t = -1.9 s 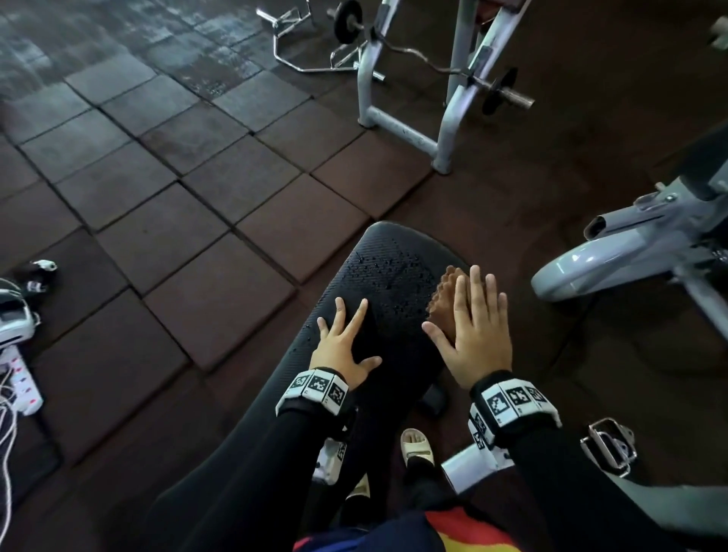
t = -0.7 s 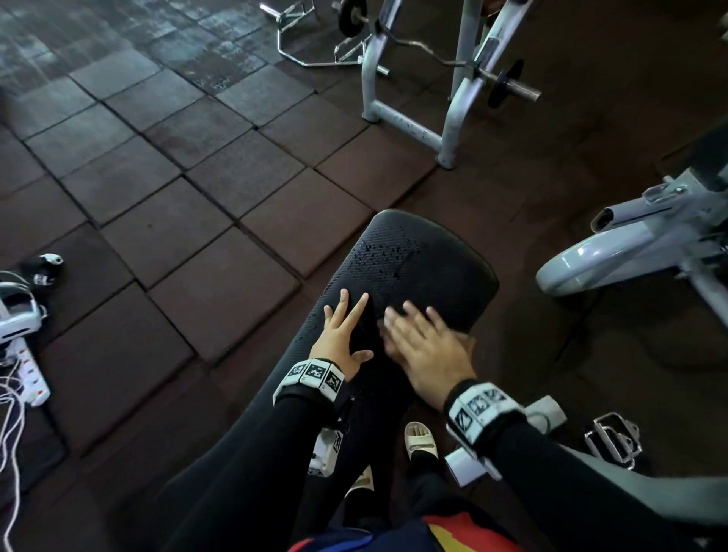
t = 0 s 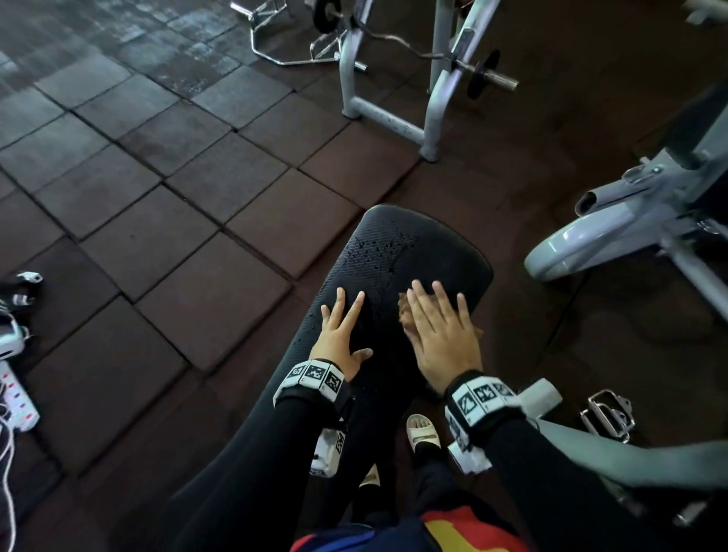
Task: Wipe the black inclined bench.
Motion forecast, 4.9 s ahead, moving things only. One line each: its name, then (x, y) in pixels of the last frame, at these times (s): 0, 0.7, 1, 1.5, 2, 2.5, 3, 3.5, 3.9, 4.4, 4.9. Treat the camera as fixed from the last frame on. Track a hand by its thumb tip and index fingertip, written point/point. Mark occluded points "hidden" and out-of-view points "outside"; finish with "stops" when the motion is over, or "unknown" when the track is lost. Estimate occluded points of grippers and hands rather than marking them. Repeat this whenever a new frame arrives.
brown cleaning cloth: (423, 319) (459, 339) (498, 266) (464, 326) (447, 228) (438, 234) (403, 217) (366, 236) (386, 277) (352, 273) (393, 223)
left hand: (367, 352)/(360, 290) (367, 352)/(360, 291) (366, 350)/(360, 290) (367, 352)/(360, 291) (366, 351)/(359, 290) (352, 357)/(341, 299) (349, 360)/(340, 300) (335, 372)/(317, 318) (328, 379)/(310, 325) stops
right hand: (410, 327)/(415, 293) (447, 332)/(471, 324) (486, 265)/(504, 259) (448, 320)/(481, 307) (433, 229)/(453, 221) (435, 245)/(446, 215) (401, 228)/(405, 199) (346, 253)/(338, 222) (382, 298)/(359, 270) (339, 291)/(321, 262) (382, 242)/(375, 206)

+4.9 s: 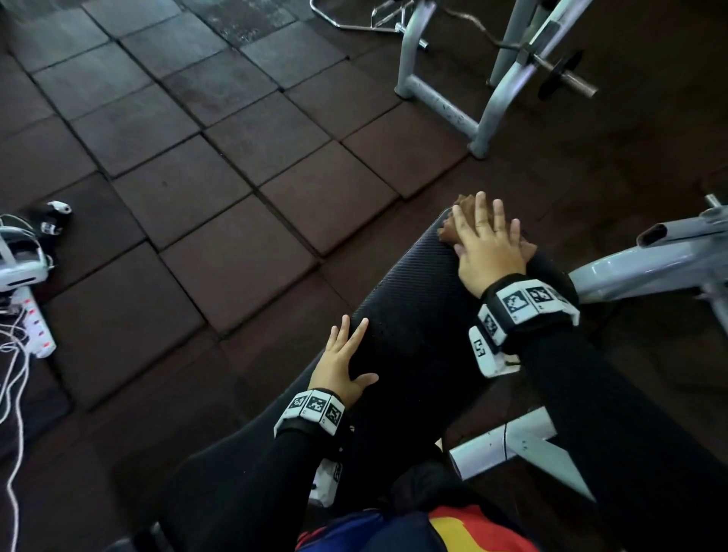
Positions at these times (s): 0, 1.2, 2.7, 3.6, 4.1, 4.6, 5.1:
brown cleaning cloth: (475, 228) (422, 236) (390, 283) (412, 268) (360, 366) (403, 331) (393, 419)
left hand: (375, 377)/(366, 317) (416, 241)/(414, 229) (383, 281)/(387, 258) (416, 288)/(418, 252) (365, 389)/(364, 350) (413, 340)/(405, 310) (404, 437)/(387, 404)
right hand: (459, 246)/(458, 206) (507, 298)/(553, 259) (506, 297)/(547, 258) (507, 296)/(546, 258) (508, 296)/(547, 257) (503, 301)/(544, 256) (504, 307)/(541, 258)

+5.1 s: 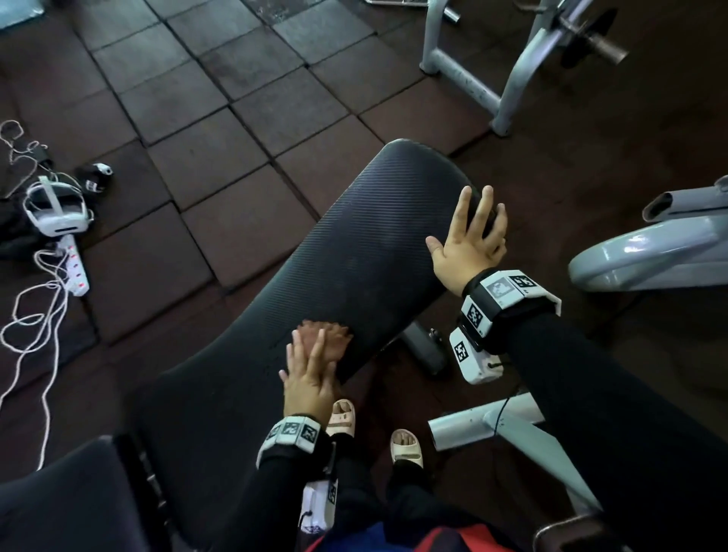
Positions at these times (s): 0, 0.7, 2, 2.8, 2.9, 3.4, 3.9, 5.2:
brown cleaning cloth: (323, 345) (359, 340) (356, 315) (338, 376) (322, 393) (332, 381) (335, 379) (296, 341)
left hand: (333, 363)/(318, 330) (365, 359)/(354, 323) (270, 377)/(254, 338) (270, 383)/(255, 338) (269, 385)/(254, 340) (269, 385)/(257, 339) (231, 433)/(207, 395) (230, 437)/(206, 397)
right hand: (429, 238)/(468, 189) (429, 239)/(468, 189) (319, 333)/(346, 295) (320, 379)/(356, 363) (302, 398)/(339, 379) (309, 385)/(346, 365) (314, 387)/(334, 360) (283, 363)/(283, 331)

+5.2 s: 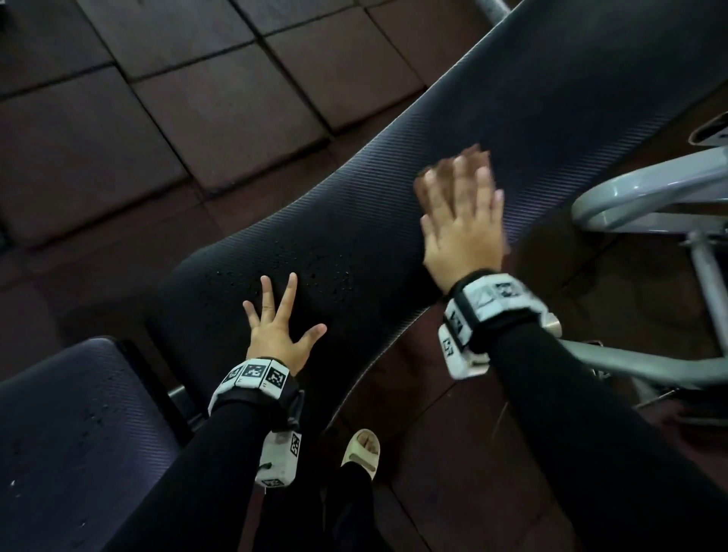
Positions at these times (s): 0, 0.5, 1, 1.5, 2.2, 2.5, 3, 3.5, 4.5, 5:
brown cleaning cloth: (455, 187) (457, 224) (311, 218) (356, 193) (381, 253) (343, 252) (352, 315) (308, 346) (290, 342) (284, 411)
left hand: (324, 325)/(293, 271) (306, 339)/(268, 287) (275, 368)/(224, 316) (270, 373)/(222, 319) (269, 375)/(220, 319) (263, 383)/(219, 324) (257, 390)/(219, 328) (258, 390)/(219, 329) (309, 347)/(262, 341) (312, 406)/(265, 415)
right hand: (425, 220)/(431, 175) (440, 257)/(440, 214) (292, 249)/(273, 211) (353, 225)/(329, 186) (374, 293)/(362, 255) (319, 280)/(316, 243) (356, 349)/(331, 314) (307, 380)/(274, 355) (325, 306)/(318, 267) (319, 308)/(317, 265)

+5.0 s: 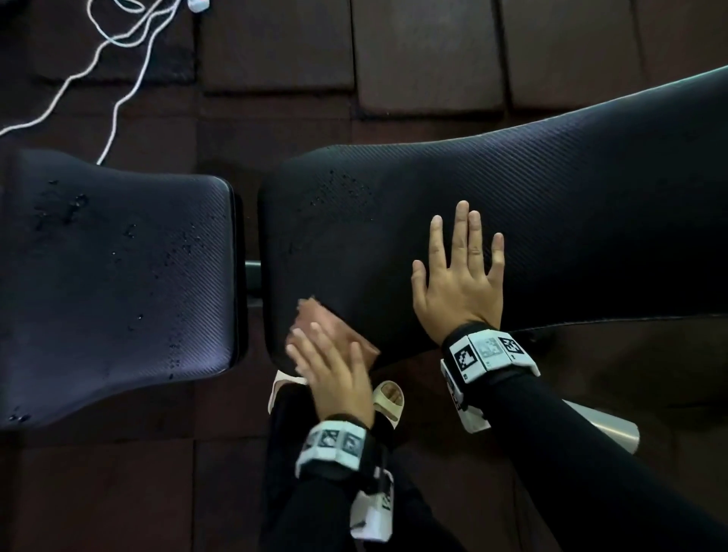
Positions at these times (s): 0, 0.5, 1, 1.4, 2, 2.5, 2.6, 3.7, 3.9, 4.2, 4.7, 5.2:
brown cleaning cloth: (330, 335) (286, 298) (342, 289) (279, 277) (360, 191) (272, 199) (277, 181) (435, 160) (416, 155) (333, 159) (359, 161) (288, 174)
left hand: (357, 347)/(313, 327) (303, 300)/(276, 281) (364, 297)/(329, 272) (294, 269)/(266, 260) (388, 219)/(386, 179) (273, 198)/(267, 187) (288, 176)/(273, 163) (449, 144)/(455, 137) (429, 144)/(436, 134) (341, 142)/(343, 142) (372, 142)/(379, 140) (286, 151)/(287, 161)

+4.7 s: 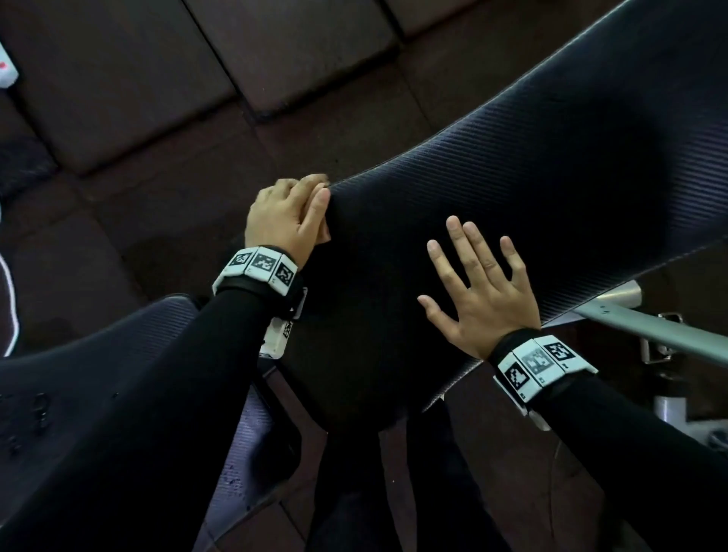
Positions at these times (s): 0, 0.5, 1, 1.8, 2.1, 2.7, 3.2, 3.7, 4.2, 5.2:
brown cleaning cloth: (315, 213) (240, 249) (265, 324) (316, 393) (335, 412) (394, 355) (375, 365) (382, 344) (553, 322) (486, 354)
left hand: (320, 190)/(322, 177) (226, 230)/(230, 234) (246, 312)/(230, 309) (304, 386)/(280, 379) (318, 414)/(291, 398) (391, 359)/(366, 324) (331, 367)/(299, 340) (331, 372)/(298, 340) (339, 387)/(302, 347) (344, 413)/(309, 366)
right hand: (424, 291)/(437, 236) (423, 291)/(436, 236) (424, 290)/(437, 236) (426, 292)/(439, 238) (428, 293)/(440, 239) (427, 294)/(440, 240) (389, 343)/(399, 295) (393, 368)/(375, 324) (542, 314)/(597, 284) (489, 340)/(536, 316)

